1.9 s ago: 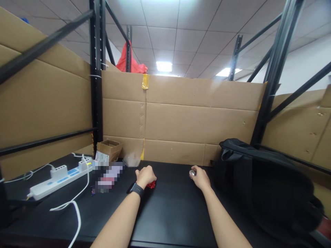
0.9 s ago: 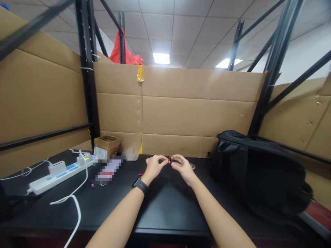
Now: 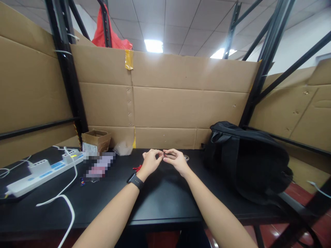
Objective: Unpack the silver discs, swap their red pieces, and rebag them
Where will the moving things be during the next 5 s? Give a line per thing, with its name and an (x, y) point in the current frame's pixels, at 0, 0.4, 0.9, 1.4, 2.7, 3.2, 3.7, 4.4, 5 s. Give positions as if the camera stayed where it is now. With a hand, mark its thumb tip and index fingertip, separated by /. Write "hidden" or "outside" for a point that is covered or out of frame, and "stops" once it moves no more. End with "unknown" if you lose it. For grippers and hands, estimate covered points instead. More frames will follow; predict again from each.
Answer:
silver disc: (164, 154) (164, 156) (166, 156) (167, 160) (163, 160) stops
silver disc: hidden hidden hidden hidden hidden (184, 158) (185, 155) (165, 153) (165, 152)
left hand: (162, 156)/(163, 157) (164, 156)/(164, 157) (165, 154)/(166, 156) (166, 162)/(167, 161) (160, 153)/(160, 154) (144, 165)/(145, 165) (145, 166)/(144, 166) (164, 154)/(164, 154) (164, 154)/(164, 155)
right hand: (165, 160)/(166, 154) (166, 157)/(165, 155) (168, 155)/(167, 157) (169, 155)/(169, 158) (182, 155)/(181, 156) (183, 159)/(183, 156) (183, 157)/(184, 151) (166, 159)/(169, 150) (164, 159)/(167, 152)

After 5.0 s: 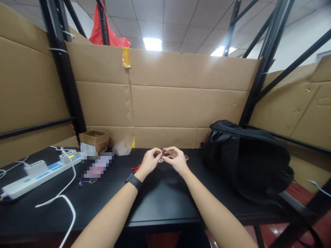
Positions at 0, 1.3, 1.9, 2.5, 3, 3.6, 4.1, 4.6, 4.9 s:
right hand: (163, 158)/(166, 152) (165, 156)/(164, 156) (165, 157)/(165, 153) (166, 157)/(166, 155) (166, 156)/(166, 156) (165, 155)/(165, 156) (167, 154)/(166, 155) (168, 154)/(168, 154) (171, 152)/(170, 153)

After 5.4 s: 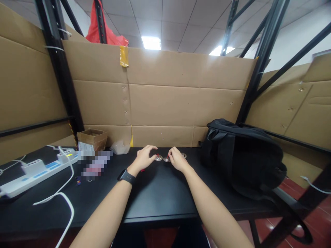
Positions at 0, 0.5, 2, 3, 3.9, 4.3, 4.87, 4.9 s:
left hand: (156, 157)/(158, 150) (140, 167)/(142, 164) (142, 160)/(140, 160) (133, 148)/(132, 142) (158, 158)/(159, 160) (159, 159)/(160, 163) (158, 154)/(158, 157) (158, 154)/(158, 156)
right hand: (170, 155)/(169, 156) (170, 154)/(169, 154) (177, 157)/(177, 152) (175, 156)/(174, 151) (169, 158)/(168, 158) (168, 159)/(167, 157) (171, 156)/(170, 157) (170, 155)/(169, 156)

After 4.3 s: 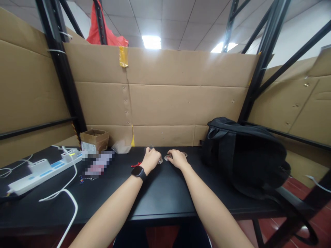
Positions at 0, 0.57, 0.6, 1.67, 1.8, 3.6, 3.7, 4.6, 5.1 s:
silver disc: (160, 161) (160, 156) (160, 156) (161, 154) (161, 152) (165, 160) (165, 161) (159, 159) (159, 159)
silver disc: (167, 158) (169, 158) (169, 156) (163, 154) (164, 152) (167, 160) (167, 160) (162, 157) (162, 159)
left hand: (160, 158)/(160, 162) (158, 153)/(158, 156) (158, 153)/(158, 155) (160, 152)/(161, 154) (161, 153)/(162, 154) (156, 162)/(157, 163) unknown
right hand: (169, 158)/(168, 156) (171, 155)/(170, 156) (171, 154)/(170, 155) (163, 153)/(162, 148) (163, 156)/(162, 149) (162, 167)/(162, 162) (163, 168)/(163, 162) (161, 159)/(162, 155) (160, 164)/(161, 162)

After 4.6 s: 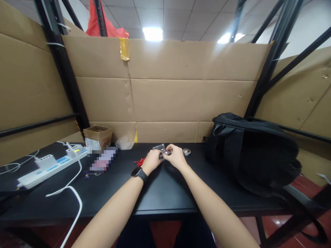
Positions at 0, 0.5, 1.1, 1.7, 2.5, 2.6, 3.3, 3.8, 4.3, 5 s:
small clear plastic bag: (160, 149) (159, 149) (160, 151) (163, 154) (161, 157) (161, 157) (162, 153) (164, 153) (165, 156) (163, 162)
left hand: (160, 158)/(162, 157) (159, 158)/(165, 157) (160, 160)/(168, 157) (161, 161)/(169, 149) (153, 158)/(158, 154) (156, 157)/(159, 154) (159, 148)/(158, 150) (161, 154)/(160, 156) (158, 158)/(163, 150) (161, 167)/(164, 162)
right hand: (164, 155)/(165, 152) (163, 160)/(164, 158) (164, 159)/(166, 156) (167, 159)/(168, 152) (166, 158)/(165, 154) (166, 157)/(165, 154) (165, 150)/(166, 151) (167, 153)/(167, 155) (169, 157)/(167, 149) (167, 165)/(165, 162)

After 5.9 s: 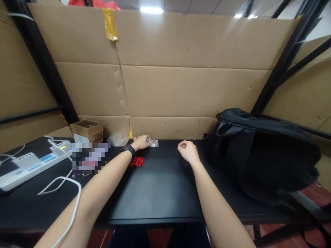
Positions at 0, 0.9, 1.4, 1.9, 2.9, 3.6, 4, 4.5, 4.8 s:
small clear plastic bag: (153, 143) (145, 141) stops
small clear plastic bag: hidden hidden hidden hidden (118, 139) (137, 132) (162, 152) stops
left hand: (152, 145)/(151, 141) (148, 144)/(146, 143) (133, 147)/(131, 148) (131, 147)/(128, 146) (125, 145)/(124, 144) (139, 136)/(139, 135) (153, 147)/(154, 145) (143, 158)/(142, 158) (143, 160)/(143, 160)

